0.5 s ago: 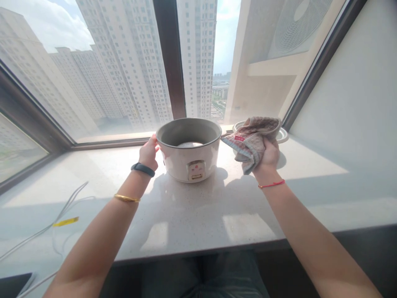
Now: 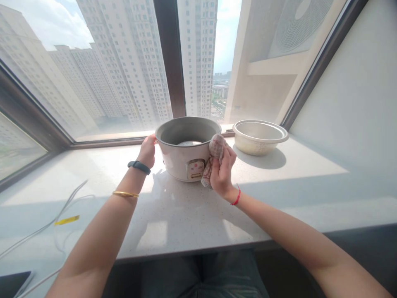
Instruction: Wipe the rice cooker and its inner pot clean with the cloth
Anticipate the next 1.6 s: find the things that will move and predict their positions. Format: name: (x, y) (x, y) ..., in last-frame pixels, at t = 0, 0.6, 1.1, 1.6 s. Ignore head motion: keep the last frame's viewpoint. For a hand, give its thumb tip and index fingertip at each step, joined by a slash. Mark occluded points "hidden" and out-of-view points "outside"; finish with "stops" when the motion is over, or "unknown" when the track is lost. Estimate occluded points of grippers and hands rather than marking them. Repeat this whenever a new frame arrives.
patterned cloth: (213, 157) (181, 175) (219, 178) (219, 175)
left hand: (158, 135)/(160, 137) (158, 136)/(162, 136) (155, 133)/(157, 131) (231, 144)/(215, 140)
right hand: (216, 160)/(220, 142) (160, 185)/(161, 184) (216, 188)/(203, 184) (224, 179)/(214, 174)

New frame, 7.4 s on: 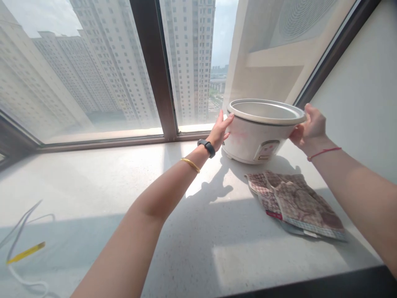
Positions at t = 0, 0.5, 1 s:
left hand: (233, 112)/(220, 110) (233, 115)/(223, 114) (176, 183)/(179, 175)

